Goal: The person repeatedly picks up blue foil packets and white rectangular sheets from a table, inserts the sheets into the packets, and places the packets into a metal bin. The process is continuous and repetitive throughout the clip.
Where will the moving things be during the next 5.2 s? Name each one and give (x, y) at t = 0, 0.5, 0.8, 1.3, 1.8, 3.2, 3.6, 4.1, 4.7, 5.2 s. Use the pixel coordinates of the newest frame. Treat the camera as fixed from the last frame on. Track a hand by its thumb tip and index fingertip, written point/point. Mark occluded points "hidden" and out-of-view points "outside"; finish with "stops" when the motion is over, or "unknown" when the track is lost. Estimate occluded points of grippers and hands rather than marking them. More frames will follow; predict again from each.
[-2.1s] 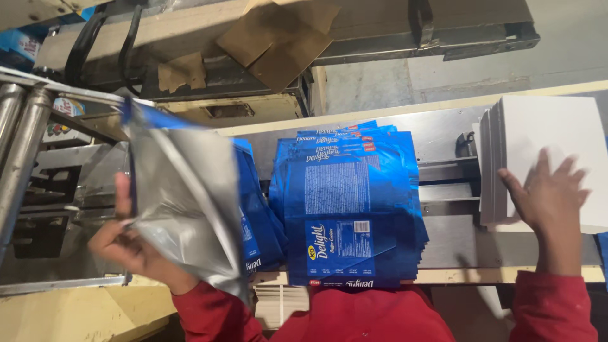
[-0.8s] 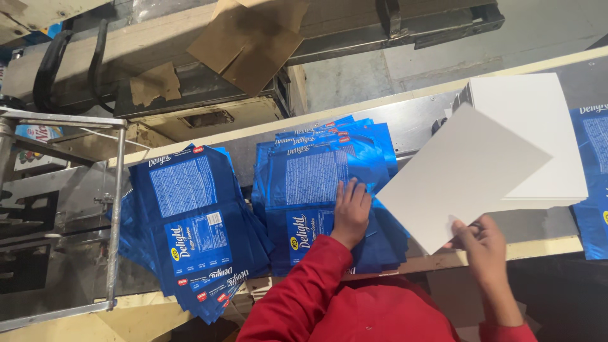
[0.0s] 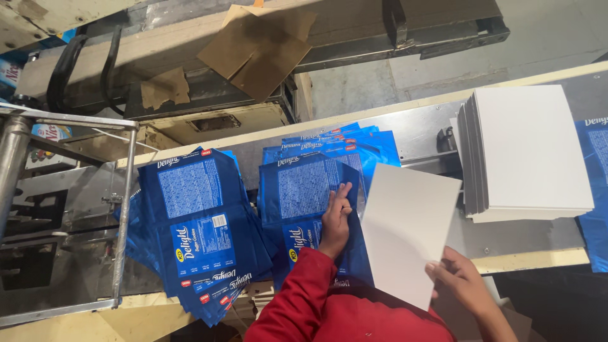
blue foil packet: (310, 217) (308, 215) (300, 218) (319, 198) (303, 201) (194, 222) (199, 212) stops
blue foil packet: hidden hidden hidden hidden hidden (339, 213) (339, 213) (337, 210) (316, 213) (330, 218)
white rectangular sheet: (409, 233) (420, 245) (417, 251) (398, 217) (379, 196) hidden hidden hidden hidden hidden
white rectangular sheet: (532, 147) (532, 147) (532, 147) (532, 147) (532, 147) (532, 147) (499, 139) (553, 169) (421, 186) (397, 225)
left hand: (346, 205)/(350, 197) (345, 204)/(345, 209) (338, 204)/(340, 204) (354, 215)/(355, 218) (329, 192)/(331, 171) (179, 215)/(184, 213) (248, 190)/(246, 181) (387, 211)/(386, 205) (349, 197)/(352, 195) (373, 217)/(376, 216)
right hand: (432, 263)/(430, 259) (453, 238)/(450, 222) (437, 231)/(435, 217) (425, 208)/(421, 204) (402, 225)/(400, 228) (500, 164)/(529, 151) (475, 167)/(522, 148) (542, 177)/(565, 172) (438, 224)/(443, 220) (409, 254)/(406, 249)

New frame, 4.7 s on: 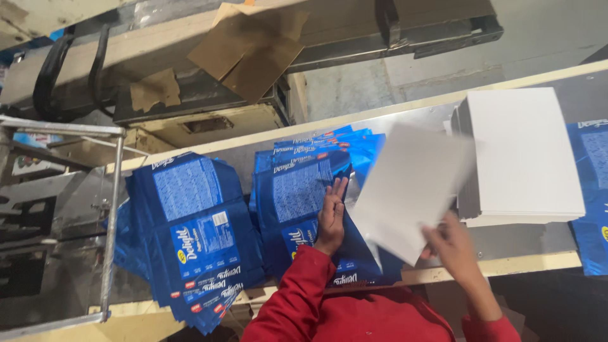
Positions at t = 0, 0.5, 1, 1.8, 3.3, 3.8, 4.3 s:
blue foil packet: (309, 219) (323, 224) (227, 207) (182, 214) stops
blue foil packet: hidden hidden (333, 213) (333, 213) (326, 214) (333, 219) (257, 208)
white rectangular sheet: (413, 193) (391, 231) hidden hidden hidden hidden hidden
white rectangular sheet: (523, 152) (523, 152) (523, 152) (550, 118) (400, 224) (397, 236) hidden
left hand: (342, 201)/(345, 199) (367, 222)/(369, 221) (192, 232)/(186, 221) (328, 209)/(332, 202) (359, 211)/(362, 206) (374, 226)/(374, 223) (220, 220)/(230, 209)
right hand: (431, 227)/(436, 224) (403, 258)/(400, 253) (470, 174)/(495, 160) (538, 199)/(549, 189) (412, 256)/(415, 254) (404, 256)/(403, 252) (467, 190)/(471, 179)

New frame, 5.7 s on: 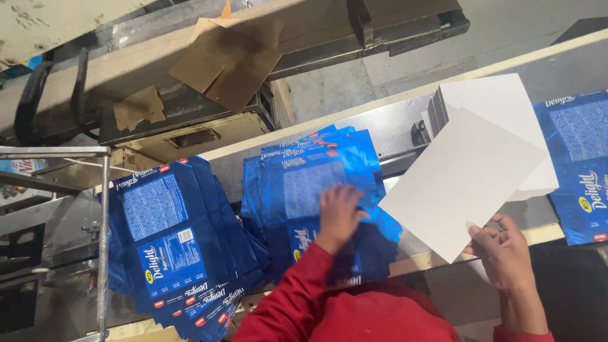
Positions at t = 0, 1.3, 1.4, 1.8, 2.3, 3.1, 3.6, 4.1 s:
blue foil packet: (321, 217) (307, 219) (306, 217) (304, 222) (324, 226) (154, 204) (176, 233) (171, 230)
white rectangular sheet: (463, 183) (394, 198) (376, 220) (394, 230) (381, 238) hidden hidden hidden
white rectangular sheet: (494, 103) (494, 103) (494, 103) (494, 103) (494, 103) (494, 103) (436, 143) hidden
left hand: (362, 211)/(357, 197) (336, 198)/(338, 202) (337, 201)/(340, 204) (344, 211)/(348, 203) (364, 225)/(368, 217) (127, 245)/(126, 243) (207, 207)/(201, 201) (369, 216)/(369, 207)
right hand: (476, 230)/(480, 218) (426, 229)/(430, 217) (414, 246)/(411, 231) (419, 256)/(417, 237) (394, 248)/(383, 225) (501, 160)/(509, 150) (452, 152)/(480, 133) unknown

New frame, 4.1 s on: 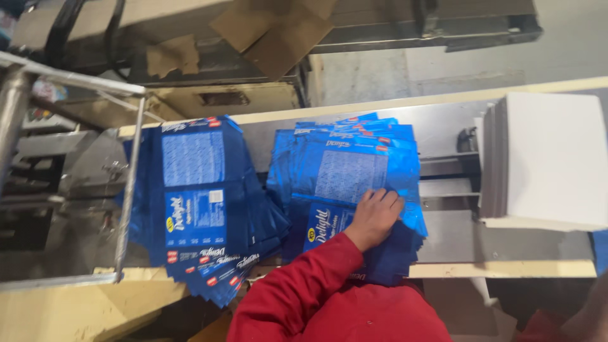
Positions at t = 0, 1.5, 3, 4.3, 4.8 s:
blue foil packet: (350, 204) (337, 199) (212, 154) (185, 185) (185, 185)
blue foil packet: hidden hidden (358, 209) (349, 192) (340, 195)
white rectangular sheet: (556, 157) (556, 157) (556, 157) (578, 172) (472, 197)
left hand: (395, 214)/(396, 205) (371, 198)/(373, 200) (241, 175)/(243, 164) (381, 189)/(385, 174) (375, 196)/(377, 189)

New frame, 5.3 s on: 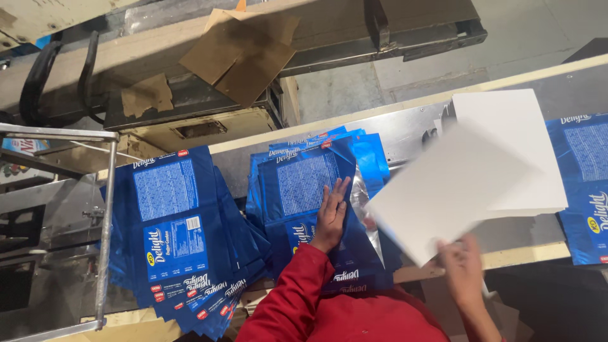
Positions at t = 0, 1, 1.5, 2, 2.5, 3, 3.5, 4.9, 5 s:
blue foil packet: (313, 214) (342, 221) (188, 186) (168, 225) stops
white rectangular sheet: (513, 128) (513, 128) (513, 128) (513, 128) (471, 153) (528, 142) (400, 210) (378, 200) (376, 199)
left hand: (343, 201)/(347, 189) (370, 229)/(379, 214) (175, 197)/(181, 185) (216, 198)/(207, 185) (367, 210)/(366, 199) (367, 203)/(368, 201) (351, 200)/(354, 200) (378, 234)/(381, 232) (369, 229)/(372, 227)
right hand: (437, 249)/(442, 248) (360, 253)/(354, 243) unknown

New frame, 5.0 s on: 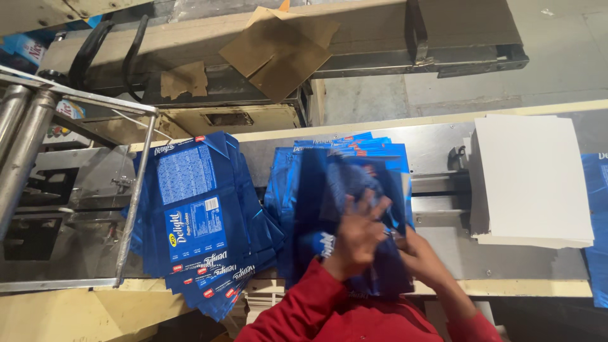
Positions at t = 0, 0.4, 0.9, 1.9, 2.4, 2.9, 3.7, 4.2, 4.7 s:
blue foil packet: (350, 219) (338, 215) (340, 192) (342, 184) (349, 209) (343, 206) (337, 193) (350, 187) (428, 164)
left hand: (384, 235)/(387, 234) (376, 239)/(376, 236) (347, 223)/(356, 215) (332, 159)/(322, 145) (338, 153)/(329, 148) (308, 166)/(304, 163) (293, 194)/(294, 181) (308, 229)/(314, 202) (254, 237)/(261, 230)
right hand: (388, 250)/(386, 224) (390, 244)/(386, 224) (402, 175)/(395, 171) (406, 183)/(392, 163) (391, 169)/(386, 153) (420, 177)/(412, 182) (397, 219)/(405, 194) (435, 216)/(438, 210) (454, 161)/(466, 156)

